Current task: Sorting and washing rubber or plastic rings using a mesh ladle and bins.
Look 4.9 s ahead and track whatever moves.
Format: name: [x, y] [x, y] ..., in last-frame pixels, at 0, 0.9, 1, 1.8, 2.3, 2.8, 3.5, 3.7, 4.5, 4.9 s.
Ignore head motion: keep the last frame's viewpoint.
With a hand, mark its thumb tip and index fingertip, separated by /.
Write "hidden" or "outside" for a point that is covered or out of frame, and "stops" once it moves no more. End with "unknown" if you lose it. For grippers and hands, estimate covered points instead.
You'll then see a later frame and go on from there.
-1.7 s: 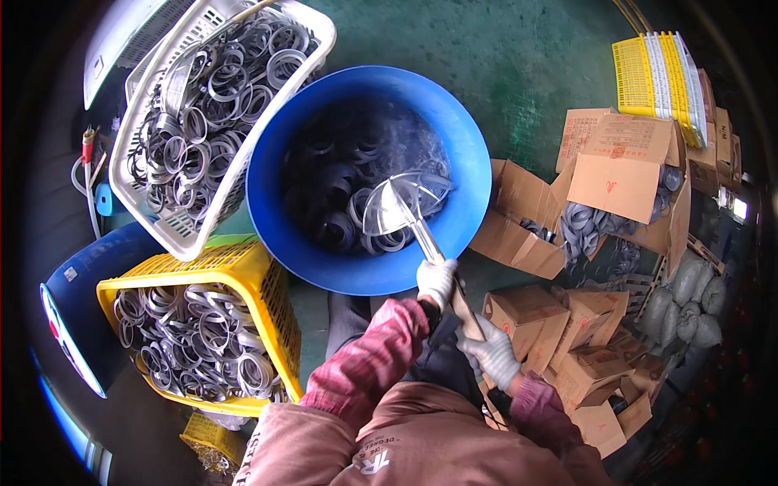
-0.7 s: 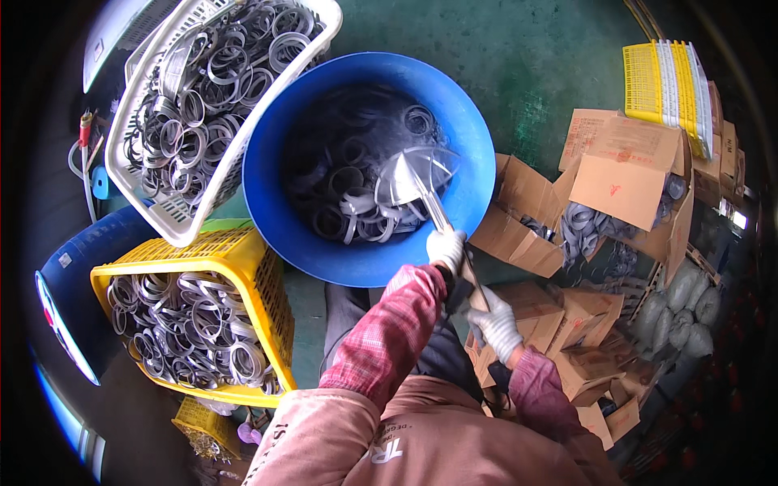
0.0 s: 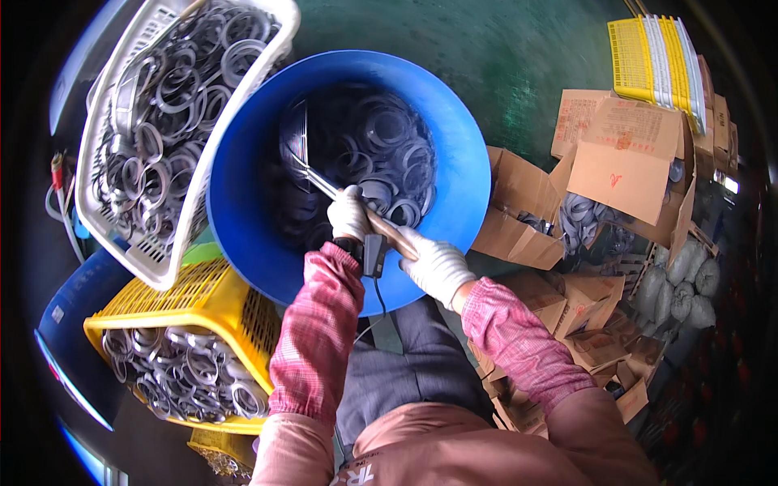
wire mesh ladle with wooden handle: [334, 194] [396, 279] [376, 279] [431, 175] [423, 283] [428, 194] [427, 183] [417, 174] [431, 237] [415, 127]
left hand: [351, 189]/[353, 195] [437, 289]/[425, 290] [426, 294]/[415, 297] [438, 183]/[433, 188] [461, 301]/[442, 298] [448, 217]/[439, 213] [448, 193]/[447, 195] [436, 182]/[438, 185] [473, 266]/[468, 266] [423, 135]/[427, 129]
right hand: [403, 263]/[398, 234] [472, 382]/[472, 378] [467, 386]/[467, 379] [455, 251]/[449, 259] [479, 399]/[471, 408] [421, 280]/[424, 291] [439, 254]/[439, 247] [437, 246]/[439, 242] [494, 353]/[508, 320] [468, 215]/[471, 187]

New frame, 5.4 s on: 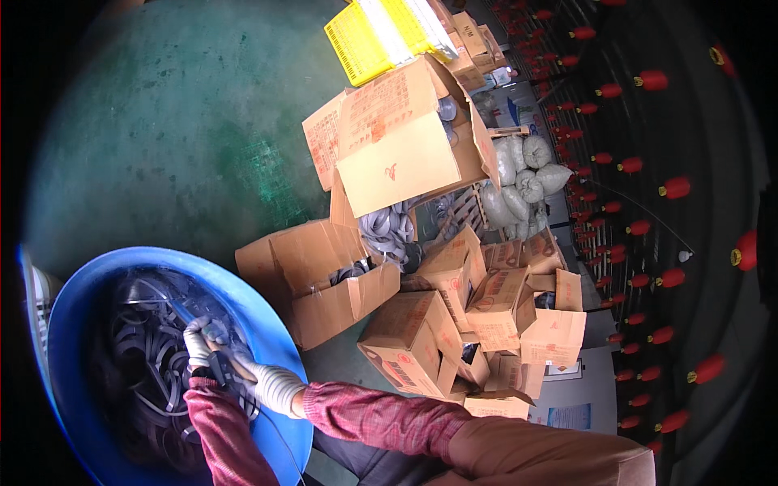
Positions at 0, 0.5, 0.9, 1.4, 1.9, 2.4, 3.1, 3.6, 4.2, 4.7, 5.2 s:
wire mesh ladle with wooden handle: [194, 322] [223, 339] [187, 366] [212, 405] [230, 430] [226, 466] outside outside outside outside outside
large bunch of gray rings: hidden hidden [169, 424] [173, 443] [171, 455] [173, 469] [153, 477] [154, 485] outside outside outside
left hand: [203, 316]/[202, 324] [249, 319]/[252, 321] [203, 349]/[207, 356] [230, 384]/[234, 387] [259, 408]/[260, 411] [243, 445]/[246, 447] [256, 484]/outside outside outside outside outside
right hand: [247, 384]/[235, 353] [303, 382]/[296, 361] [257, 395]/[257, 382] [290, 430]/[291, 418] [332, 455]/[330, 444] outside/[312, 484] outside outside outside outside outside

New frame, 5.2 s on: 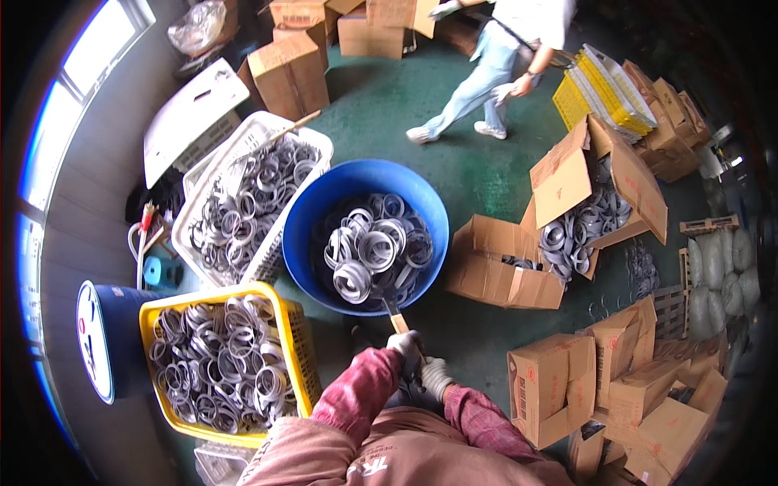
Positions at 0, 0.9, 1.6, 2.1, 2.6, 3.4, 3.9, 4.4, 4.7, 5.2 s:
wire mesh ladle with wooden handle: [393, 309] [399, 317] [373, 345] [361, 359] [357, 365] [350, 355] [353, 347] [359, 346] stops
large bunch of gray rings: [371, 249] [384, 262] [344, 290] [330, 306] [326, 315] [318, 304] [324, 294] [331, 293] stops
left hand: [420, 343]/[421, 343] [350, 346]/[352, 345] [274, 403]/[277, 403] [269, 410]/[273, 408] [275, 417]/[275, 412] [285, 420]/[286, 414] [283, 416]/[281, 412] [285, 409]/[281, 403] stops
right hand: [422, 351]/[412, 357] [409, 368]/[413, 369] [395, 395]/[400, 397] [384, 406]/[390, 407] [383, 414]/[389, 415] [375, 406]/[380, 406] [374, 398]/[379, 398] [380, 399]/[385, 400] stops

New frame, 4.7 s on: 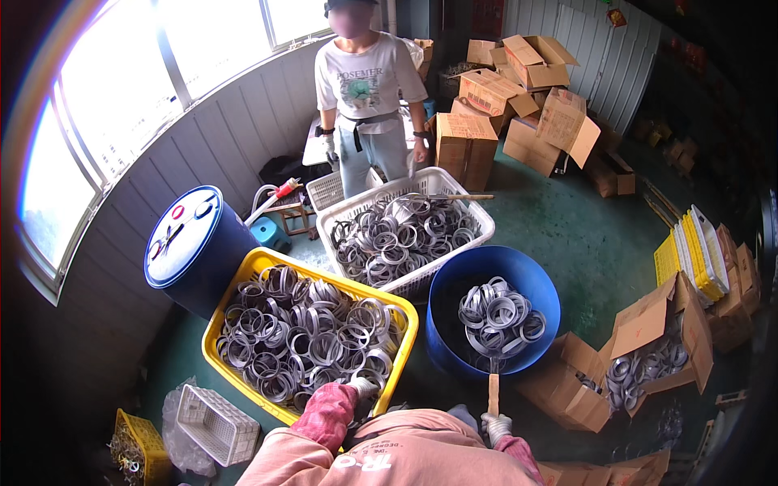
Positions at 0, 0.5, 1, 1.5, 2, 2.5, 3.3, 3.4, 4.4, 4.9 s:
large bunch of gray rings: [500, 317] [501, 318] [493, 315] [498, 318] [493, 319] [489, 315] [507, 315] [507, 314] [480, 326] [480, 336]
left hand: [380, 391]/[378, 389] [380, 391]/[377, 389] [379, 398]/[378, 398] [383, 401]/[381, 402] [382, 403]/[380, 403] [380, 400]/[378, 401] [385, 395]/[380, 397] [383, 394]/[378, 396] [372, 406]/[370, 400] [356, 385]/[355, 381]

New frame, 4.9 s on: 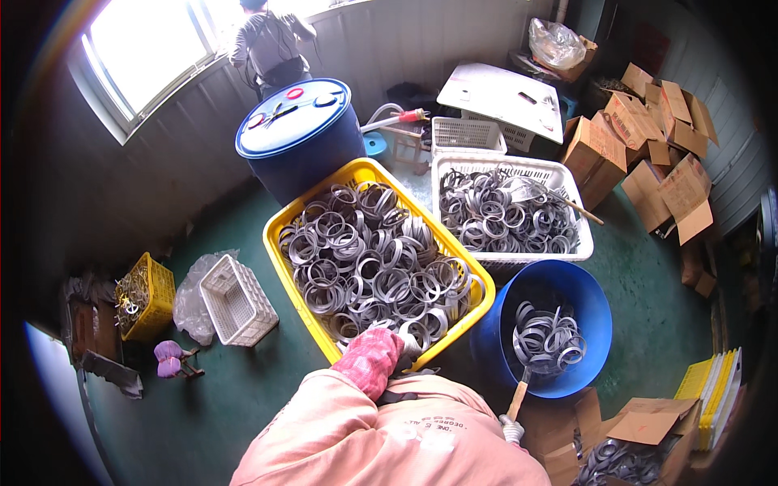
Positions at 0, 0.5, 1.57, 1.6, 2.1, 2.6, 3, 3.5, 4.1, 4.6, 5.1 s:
wire mesh ladle with wooden handle: [525, 377] [522, 376] [546, 384] [549, 381] [561, 342] [490, 296] [485, 271] [497, 280] [576, 316] [617, 326] [600, 315]
large bunch of gray rings: [546, 338] [543, 339] [552, 340] [553, 335] [553, 265] [417, 249] [402, 280] [402, 280] [402, 280] hidden hidden
left hand: [408, 321]/[409, 317] [418, 355]/[415, 358] [482, 371]/[475, 374] [488, 370]/[481, 374] [565, 394]/[562, 399] [516, 325]/[516, 329] [512, 310]/[511, 308] [528, 338]/[523, 327] [545, 360]/[546, 351] [533, 360]/[530, 357] [549, 372]/[545, 371]
right hand: [502, 416]/[504, 418] [503, 417]/[504, 421] [526, 437]/[525, 442] [529, 436]/[527, 441] [549, 441]/[553, 441] [519, 381]/[527, 374] [512, 368]/[520, 360] [510, 370]/[518, 364] [549, 390]/[562, 378] [602, 369]/[605, 364] [597, 342]/[602, 337]

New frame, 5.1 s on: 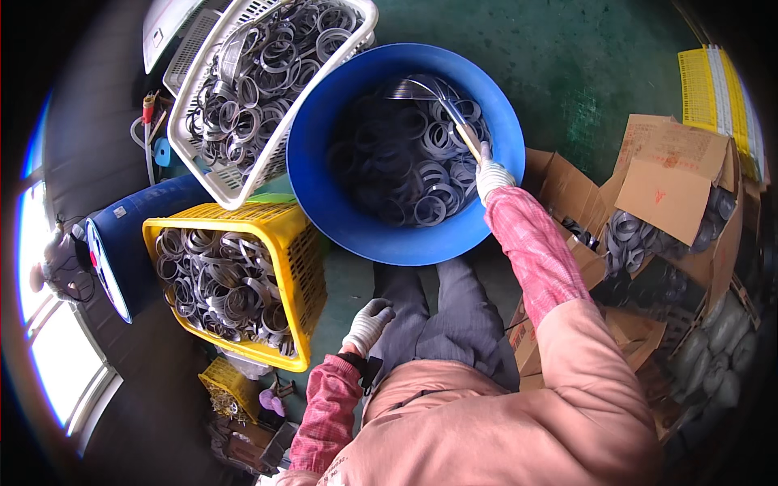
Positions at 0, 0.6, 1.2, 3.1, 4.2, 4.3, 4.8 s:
wire mesh ladle with wooden handle: [455, 117] [470, 133] [454, 154] [414, 176] [420, 173] [425, 174] [429, 174]
small bunch of gray rings: hidden hidden hidden [396, 149] [399, 137] [400, 140] [408, 133]
left hand: [391, 310]/[392, 303] [428, 237]/[429, 236] [435, 199]/[439, 210] [430, 180]/[431, 182] [386, 152]/[378, 145] [392, 158]/[375, 142] [409, 159]/[385, 143]
right hand: [479, 165]/[487, 144] [473, 185]/[483, 177] [451, 202]/[456, 201] [425, 210]/[425, 213] [420, 205]/[424, 206] [426, 206]/[430, 207] [428, 205]/[433, 209]

